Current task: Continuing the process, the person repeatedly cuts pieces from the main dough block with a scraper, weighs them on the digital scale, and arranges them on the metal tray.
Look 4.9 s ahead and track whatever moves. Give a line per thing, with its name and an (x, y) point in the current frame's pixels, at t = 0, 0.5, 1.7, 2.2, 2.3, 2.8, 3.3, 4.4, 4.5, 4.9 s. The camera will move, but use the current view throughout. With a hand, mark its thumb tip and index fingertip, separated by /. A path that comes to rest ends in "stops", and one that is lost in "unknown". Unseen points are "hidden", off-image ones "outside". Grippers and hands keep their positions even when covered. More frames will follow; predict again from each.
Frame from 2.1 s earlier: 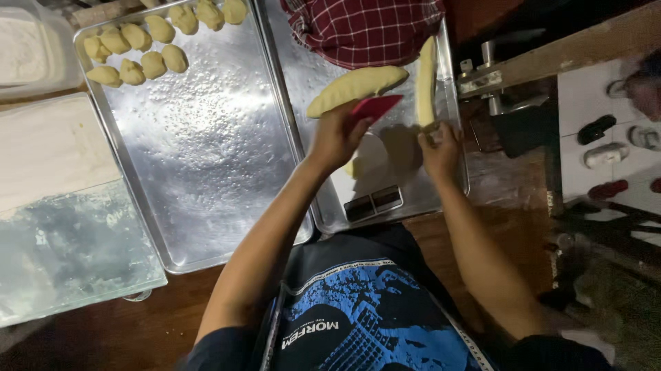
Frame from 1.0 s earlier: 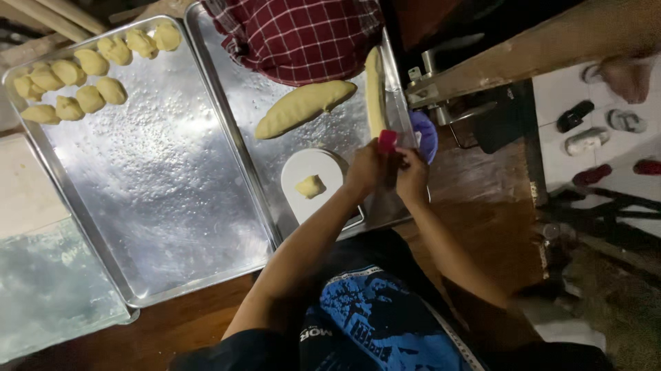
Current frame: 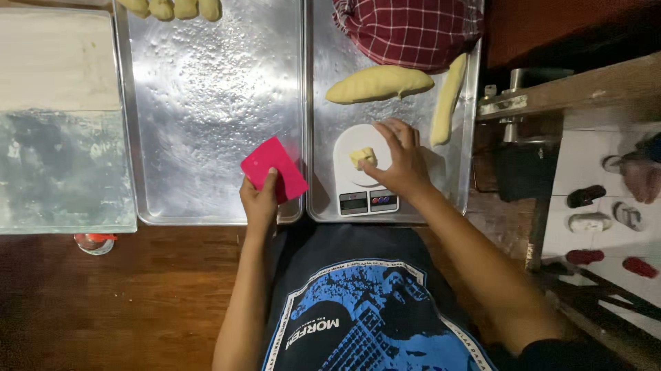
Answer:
pink plastic dough scraper: (275, 171) (280, 164) (281, 160) (277, 162) (276, 162) (231, 180) (198, 182) (335, 121) (404, 118) (452, 124)
small dough piece: (362, 158) (362, 158) (362, 158) (359, 160) (362, 162) (284, 44) (253, 10) (244, 6) stops
left hand: (277, 167)/(271, 172) (283, 160)/(277, 164) (284, 158)/(279, 163) (282, 159)/(276, 164) (281, 159)/(275, 164) (232, 175)/(229, 180) (197, 177)/(195, 181) (340, 124)/(333, 131) (400, 125)/(396, 123) (439, 123)/(440, 122)
right hand: (362, 162)/(374, 126) (347, 177)/(353, 134) (361, 167)/(362, 132) (362, 167)/(354, 159) (361, 167)/(355, 159) (283, 53)/(287, 35) (250, 22)/outside (426, 127)/(437, 116) (431, 136)/(451, 128) (426, 139)/(432, 143)

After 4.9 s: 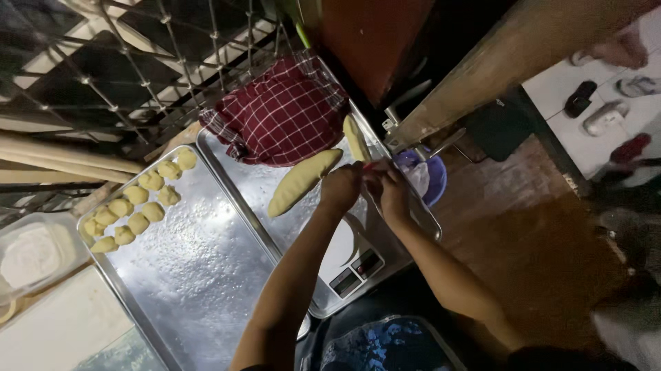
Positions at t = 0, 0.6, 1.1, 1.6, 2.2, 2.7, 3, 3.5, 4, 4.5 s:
pink plastic dough scraper: (369, 168) (373, 181) (265, 266) (262, 289) (285, 273) (322, 242) (331, 231) (273, 287) (279, 279) (306, 260)
small dough piece: hidden (389, 184) (331, 230) (315, 249) (315, 249) (304, 253) stops
left hand: (357, 175)/(360, 172) (372, 189)/(371, 184) (265, 264)/(266, 266) (263, 284)/(263, 288) (289, 270)/(287, 273) (332, 264)/(320, 251) (331, 249)/(326, 240) (275, 286)/(274, 288) (279, 277)/(277, 281) (306, 260)/(302, 256)
right hand: (369, 178)/(377, 178) (387, 198)/(389, 172) (332, 235)/(325, 228) (317, 264)/(301, 239) (348, 235)/(339, 225) (342, 239)/(333, 234) (347, 231)/(347, 225) (367, 156)/(366, 148) (347, 176)/(352, 155) (320, 253)/(312, 234)

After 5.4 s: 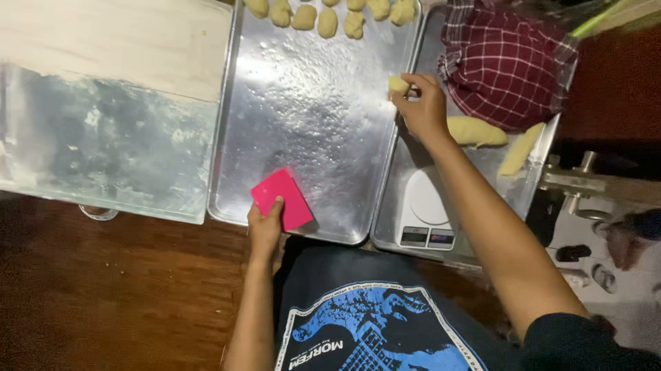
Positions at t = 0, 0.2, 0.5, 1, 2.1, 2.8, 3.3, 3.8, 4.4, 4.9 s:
pink plastic dough scraper: (282, 200) (277, 186) (259, 178) (317, 156) (526, 171) (391, 182) (372, 196) (391, 184) (474, 154) (533, 168)
thin dough strip: (521, 149) (521, 149) (521, 149) (521, 149) (513, 145) (535, 147) (535, 147) (535, 147) (535, 147) (521, 141)
small dough piece: (398, 86) (387, 52) (381, 35) (380, 41) stops
left hand: (285, 195)/(280, 196) (280, 180)/(274, 184) (262, 172)/(257, 175) (322, 156)/(317, 157) (528, 171)/(514, 170) (398, 182)/(394, 183) (378, 198)/(371, 199) (396, 184)/(391, 186) (479, 160)/(476, 156) (517, 168)/(525, 161)
right hand: (392, 96)/(403, 76) (381, 62)/(393, 46) (374, 43)/(389, 25) (451, 104)/(471, 86) (499, 187)/(504, 184) (434, 206)/(441, 185) (471, 192)/(495, 164) (419, 218)/(426, 169) (514, 162)/(537, 155) (515, 169)/(516, 167)

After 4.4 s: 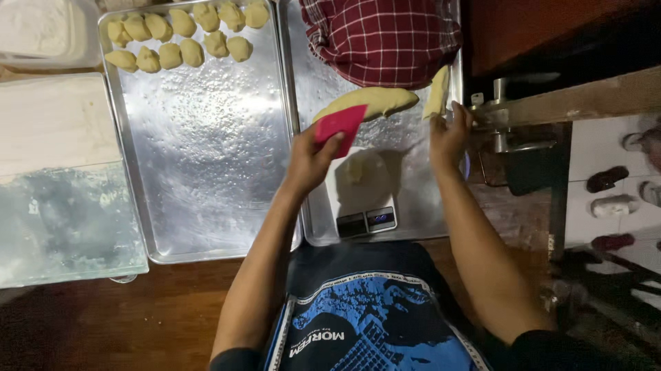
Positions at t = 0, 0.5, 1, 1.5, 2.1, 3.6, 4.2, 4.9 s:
pink plastic dough scraper: (340, 129) (442, 116) (444, 108) (339, 145) (274, 195) (272, 185) (349, 184) (359, 184)
left hand: (346, 133)/(344, 130) (425, 121)/(433, 111) (434, 117)/(436, 116) (350, 146)/(350, 146) (276, 188)/(272, 192) (277, 180)/(274, 184) (349, 198)/(345, 192) (352, 196)/(350, 185)
right hand: (433, 114)/(451, 100) (448, 119)/(450, 116) (445, 124)/(445, 115) (398, 173)/(405, 156) (355, 184)/(369, 141) (358, 195)/(353, 154) (364, 183)/(368, 171) (373, 194)/(375, 192)

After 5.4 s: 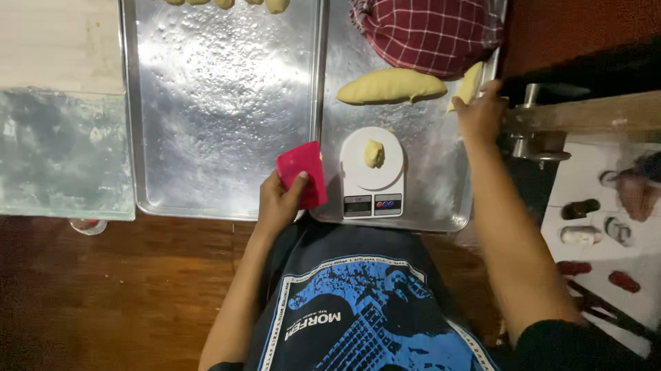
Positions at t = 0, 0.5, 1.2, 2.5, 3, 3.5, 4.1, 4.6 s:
pink plastic dough scraper: (303, 175) (308, 164) (281, 168) (189, 159) (231, 181) (308, 138) (408, 134) (435, 148)
thin dough strip: (467, 87) (468, 89) (468, 89) (468, 89) (468, 89) (468, 89) (457, 92) (448, 140)
small dough piece: (374, 154) (372, 153) (434, 142) outside (305, 8) (304, 3) stops
left hand: (307, 173)/(300, 181) (314, 163)/(306, 169) (288, 165)/(281, 171) (184, 159)/(187, 156) (225, 179)/(227, 180) (311, 140)/(312, 137) (417, 134)/(411, 139) (443, 151)/(433, 156)
right hand: (457, 98)/(483, 90) (369, 163)/(363, 154) (437, 142)/(433, 132) (299, 35)/(290, 9) (312, 31)/(297, 9) (436, 89)/(454, 71) (441, 110)/(450, 98) (436, 163)/(457, 145)

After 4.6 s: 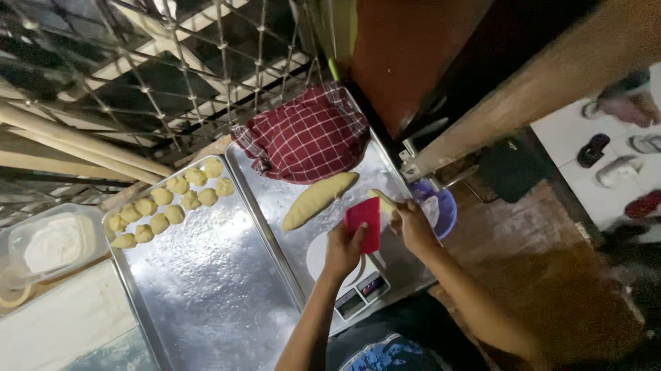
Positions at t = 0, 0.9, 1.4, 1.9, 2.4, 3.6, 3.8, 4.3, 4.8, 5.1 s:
pink plastic dough scraper: (362, 226) (399, 246) (271, 298) (275, 308) (276, 297) (298, 287) (292, 287) (290, 294) stops
small dough piece: hidden (416, 228) (328, 261) (325, 268) stops
left hand: (369, 225)/(366, 232) (398, 245)/(396, 244) (272, 293)/(271, 297) (275, 302)/(275, 309) (277, 292)/(276, 300) (299, 285)/(300, 289) (292, 287)/(292, 290) (291, 294)/(291, 297) stops
right hand: (388, 224)/(394, 201) (405, 230)/(414, 215) (328, 270)/(318, 258) (328, 271)/(322, 239) (365, 241)/(364, 233) (335, 259)/(335, 234) (336, 257)/(333, 229) (327, 274)/(314, 241) (340, 298)/(304, 247) (341, 291)/(314, 235)

